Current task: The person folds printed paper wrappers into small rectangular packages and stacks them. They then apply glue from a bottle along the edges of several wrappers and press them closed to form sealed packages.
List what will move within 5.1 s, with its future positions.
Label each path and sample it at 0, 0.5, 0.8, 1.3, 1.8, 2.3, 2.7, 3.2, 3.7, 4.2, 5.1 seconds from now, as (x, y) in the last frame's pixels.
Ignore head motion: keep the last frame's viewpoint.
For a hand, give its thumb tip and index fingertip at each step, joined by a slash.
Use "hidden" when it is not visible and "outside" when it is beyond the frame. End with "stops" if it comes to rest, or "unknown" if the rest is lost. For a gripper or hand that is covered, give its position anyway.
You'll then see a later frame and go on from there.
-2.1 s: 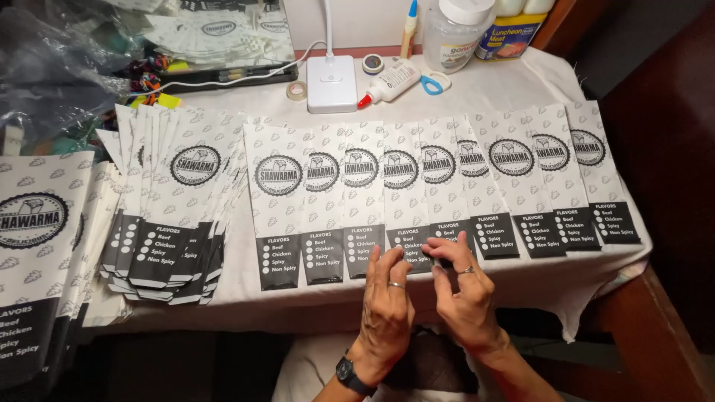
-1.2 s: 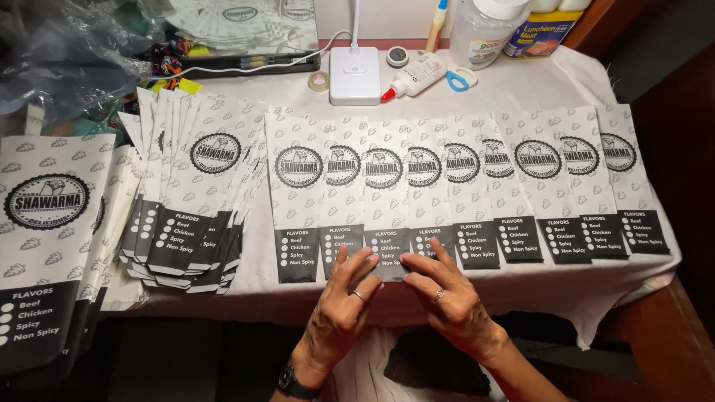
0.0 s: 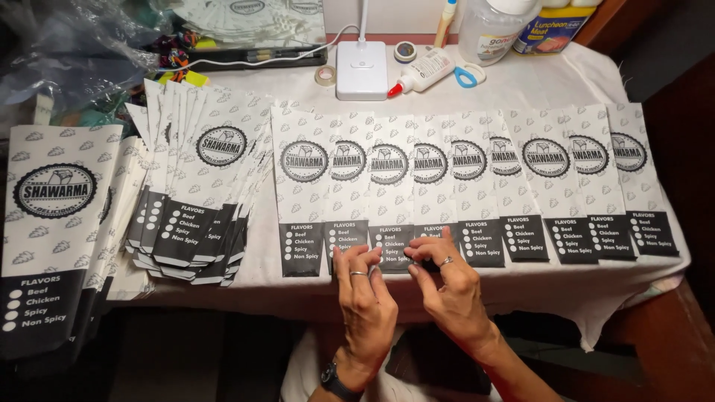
left hand: (370, 268)/(379, 258) (372, 268)/(375, 252) (378, 259)/(375, 251) (375, 261)/(376, 251) (335, 280)/(332, 262) (325, 282)/(333, 274) (329, 275)/(330, 277) (349, 264)/(332, 260) (323, 264)/(329, 256) (321, 267)/(325, 257) (282, 281)/(280, 268)
right hand: (413, 263)/(413, 259) (387, 268)/(405, 253) (411, 262)/(407, 257) (394, 264)/(404, 252) (376, 284)/(364, 262) (366, 285)/(360, 275) (363, 275)/(362, 277) (359, 268)/(364, 274) (365, 262)/(361, 267) (362, 262)/(355, 259) (313, 282)/(308, 278)

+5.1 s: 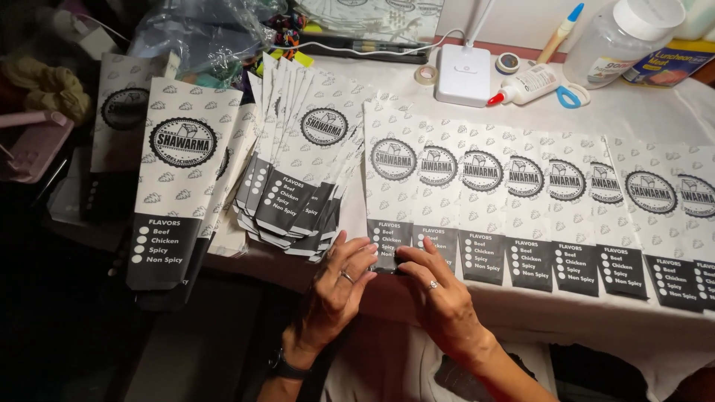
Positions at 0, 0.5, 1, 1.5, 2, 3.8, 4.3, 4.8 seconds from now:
left hand: (372, 267)/(377, 254) (372, 264)/(373, 266) (379, 254)/(371, 248) (364, 253)/(369, 243) (370, 249)/(363, 245) (469, 381)/(461, 382) unknown
right hand: (406, 274)/(404, 268) (406, 265)/(405, 271) (399, 256)/(402, 249) (406, 257)/(399, 255) (412, 256)/(407, 245) (508, 396)/(508, 390) (500, 386)/outside (552, 378)/(548, 376)

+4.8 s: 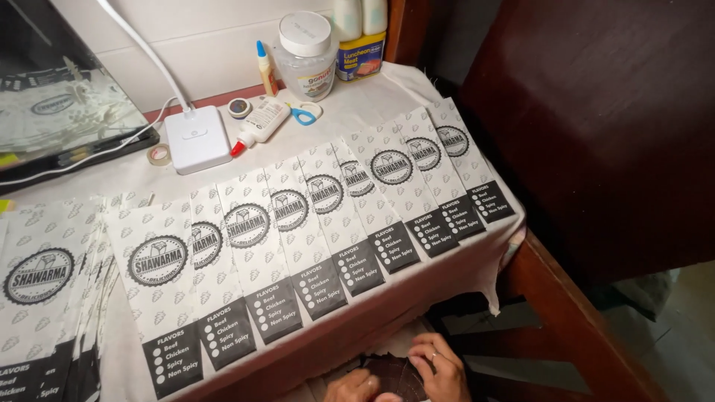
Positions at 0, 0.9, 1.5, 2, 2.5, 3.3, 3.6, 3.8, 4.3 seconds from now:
stack of folded shawarma wrappers: (336, 220) (336, 220) (336, 220) (336, 220) (336, 220) (336, 220) (336, 220) (317, 222) (307, 238)
left hand: (406, 393)/(375, 393) (386, 272)/(389, 265) (379, 276)/(390, 260) (454, 250)/(448, 238) (456, 238)/(451, 232) (455, 242)/(446, 237) (252, 257)/(204, 243) (198, 280)/(129, 276) (291, 247)/(231, 241)
right hand: (416, 354)/(412, 355) (406, 262)/(400, 251) (414, 253)/(401, 248) (472, 236)/(486, 221) (476, 231)/(488, 218) (504, 217)/(508, 207) (478, 181)/(488, 157) (441, 183)/(454, 151) (343, 235)/(371, 191)

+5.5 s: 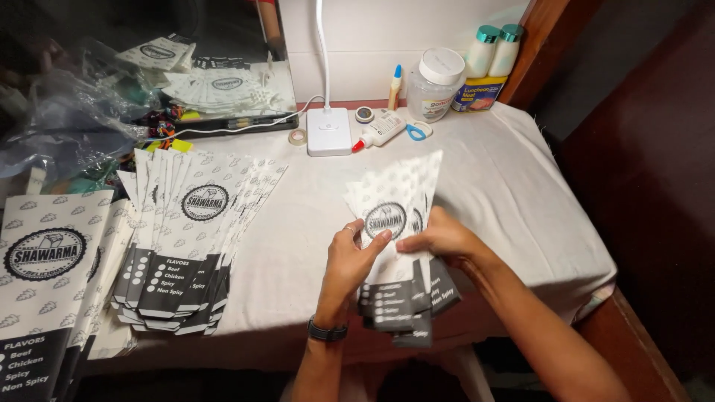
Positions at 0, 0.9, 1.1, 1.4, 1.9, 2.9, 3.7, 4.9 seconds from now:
stack of folded shawarma wrappers: (397, 246) (334, 212) (343, 212) (376, 236) (399, 250) (405, 244) (406, 252) (406, 251)
left hand: (388, 230)/(358, 222) (324, 213)/(339, 197) (355, 224)/(353, 215) (324, 258)/(280, 217) (358, 269)/(342, 211) (363, 257)/(340, 217) (357, 253)/(347, 219) (357, 255)/(349, 220)
right hand: (388, 247)/(390, 226) (398, 271)/(390, 194) (426, 246)/(414, 216) (452, 252)/(439, 226) (476, 256)/(471, 240) (508, 253)/(501, 243) (506, 248)/(504, 244) (504, 241)/(500, 238)

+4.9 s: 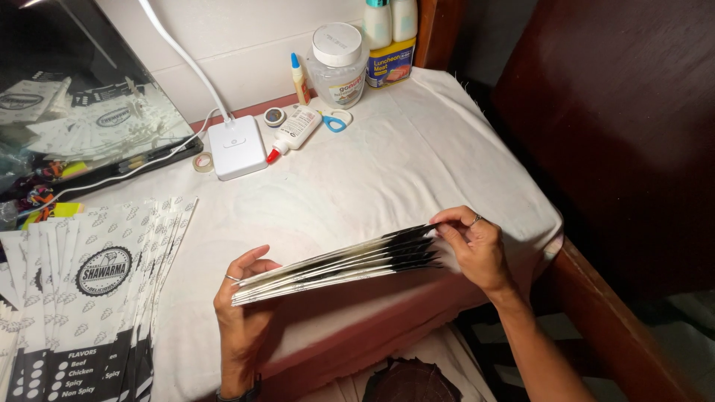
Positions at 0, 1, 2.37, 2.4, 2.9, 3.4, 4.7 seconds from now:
stack of folded shawarma wrappers: (337, 266) (337, 266) outside outside outside outside outside
left hand: (286, 285)/(266, 249) (287, 281)/(268, 249) outside/(306, 327) outside/(339, 339) outside outside outside
right hand: (440, 224)/(434, 223) (446, 249)/(430, 219) (469, 340)/(449, 307) (452, 359)/(433, 329) outside/(406, 397) outside (290, 397)/(299, 397)

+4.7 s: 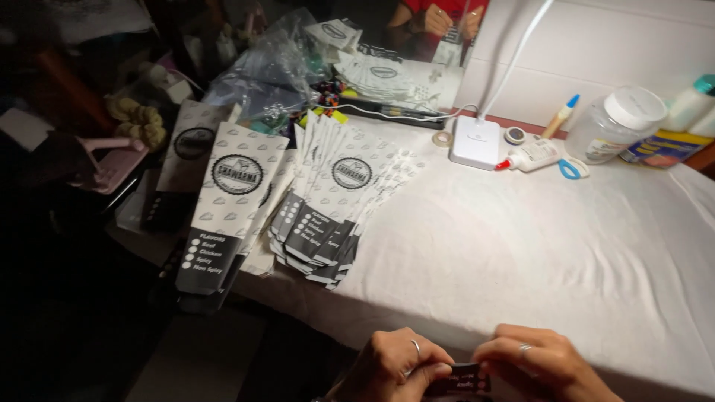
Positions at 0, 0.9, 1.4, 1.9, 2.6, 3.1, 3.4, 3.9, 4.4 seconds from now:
stack of folded shawarma wrappers: (460, 382) (392, 290) (138, 117) (181, 145) (225, 153) hidden hidden hidden hidden
batch of unfolded shawarma wrappers: (332, 201) (332, 201) (335, 200) (386, 228) (428, 240) stops
single shawarma wrapper: (338, 197) (338, 197) (339, 197) (408, 226) (545, 267) (589, 276) (595, 278) (590, 282) (587, 279)
left hand: (442, 364)/(445, 363) (339, 303)/(358, 284) (124, 156)/(111, 143) (163, 175)/(153, 162) (472, 307)/(479, 292) (480, 316)/(500, 286) (571, 354)/(596, 340) (605, 364)/(609, 357) (589, 350)/(599, 351)
right hand: (492, 365)/(489, 371) (459, 279)/(450, 267) (290, 248)/(278, 211) (370, 296)/(350, 257) (532, 336)/(516, 294) (596, 359)/(601, 326) (600, 369)/(609, 350) (625, 374)/(630, 365) (628, 366)/(632, 364)

